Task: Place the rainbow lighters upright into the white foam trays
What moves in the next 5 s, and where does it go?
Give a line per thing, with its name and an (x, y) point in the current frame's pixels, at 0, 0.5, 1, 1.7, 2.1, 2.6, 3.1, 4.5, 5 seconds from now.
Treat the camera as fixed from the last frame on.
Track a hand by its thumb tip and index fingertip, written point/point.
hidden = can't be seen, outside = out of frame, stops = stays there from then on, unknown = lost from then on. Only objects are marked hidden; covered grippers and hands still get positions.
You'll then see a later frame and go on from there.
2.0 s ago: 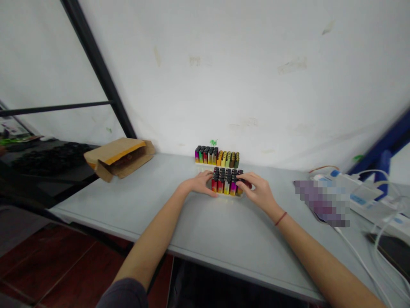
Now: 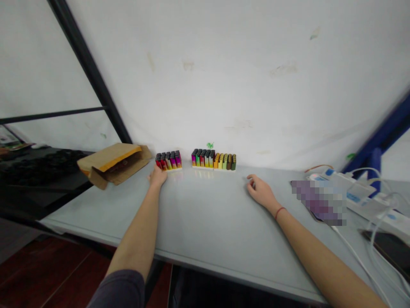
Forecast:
white foam lighter tray: (169, 164) (178, 160) (182, 159) (182, 160) (182, 160) (182, 160) (182, 160) (179, 164) (178, 175)
bunch of rainbow lighters: (168, 159) (178, 156) (182, 155) (182, 156) (182, 156) (182, 156) (184, 155) (179, 160) (178, 171)
left hand: (165, 172)/(160, 166) (173, 167)/(167, 161) (180, 163)/(173, 154) (238, 193)/(241, 186) (238, 193)/(241, 186) (238, 194)/(242, 187) (186, 156)/(187, 146) (180, 171)/(175, 164) (180, 184)/(170, 173)

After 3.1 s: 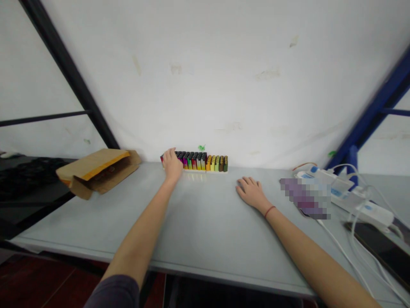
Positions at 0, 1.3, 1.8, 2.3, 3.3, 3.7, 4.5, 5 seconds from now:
white foam lighter tray: (173, 164) (170, 168) (170, 180) (219, 196) (252, 193) stops
bunch of rainbow lighters: (176, 159) (170, 164) (169, 176) (219, 192) (253, 185) (255, 178) stops
left hand: (178, 160)/(178, 150) (172, 175)/(166, 169) (172, 190)/(161, 178) (212, 210)/(213, 186) (255, 185)/(249, 174) (252, 175)/(251, 172) (250, 174)/(249, 170) (251, 174)/(252, 176)
right hand: (238, 187)/(238, 183) (238, 187)/(238, 183) (238, 187)/(238, 183) (228, 204)/(228, 173) (252, 177)/(251, 178) (252, 171)/(251, 177) (249, 173)/(251, 179) (254, 165)/(254, 174)

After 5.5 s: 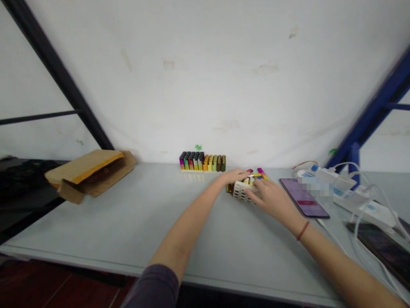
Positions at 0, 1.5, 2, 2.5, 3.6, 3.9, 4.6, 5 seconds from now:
left hand: (251, 173)/(251, 176) (232, 173)/(240, 171) (232, 178)/(239, 175) (232, 178)/(239, 175) (244, 172)/(241, 169) (245, 170)/(239, 169) (243, 165)/(241, 167) (251, 175)/(255, 173)

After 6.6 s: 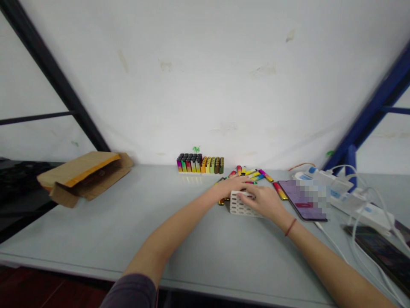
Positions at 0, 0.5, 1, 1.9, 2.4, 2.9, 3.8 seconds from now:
white foam lighter tray: (244, 204) (254, 197) (258, 174) (177, 186) (176, 187) (161, 171) (160, 172)
bunch of rainbow lighters: (249, 177) (242, 176) (245, 191) (245, 191) (243, 188) (242, 187) (247, 194)
left hand: (245, 196)/(255, 191) (249, 198)/(257, 193) (246, 171)/(254, 181) (176, 181)/(174, 176) (181, 195)/(185, 188) (165, 175)/(169, 169) (242, 197)/(240, 184)
right hand: (239, 194)/(243, 193) (251, 180)/(257, 192) (267, 172)/(265, 175) (254, 206)/(259, 203) (220, 196)/(220, 182) (220, 196)/(225, 190) (239, 179)/(238, 175)

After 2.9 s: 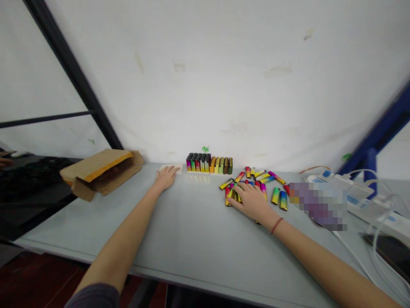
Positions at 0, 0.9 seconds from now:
left hand: (174, 173)/(178, 168) (252, 199)/(249, 185)
right hand: (229, 197)/(234, 191) (248, 180)/(247, 176)

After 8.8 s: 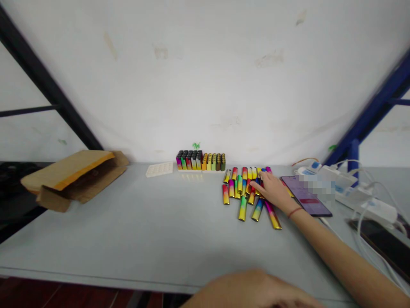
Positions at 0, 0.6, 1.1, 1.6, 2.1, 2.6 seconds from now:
bunch of rainbow lighters: (250, 189) (251, 187) (250, 183) (251, 182) (250, 180) (247, 180)
right hand: (251, 183)/(256, 178) (251, 182)/(253, 172) (259, 176)/(257, 172) (259, 189)/(255, 179) (256, 196)/(250, 184) (254, 193)/(251, 177)

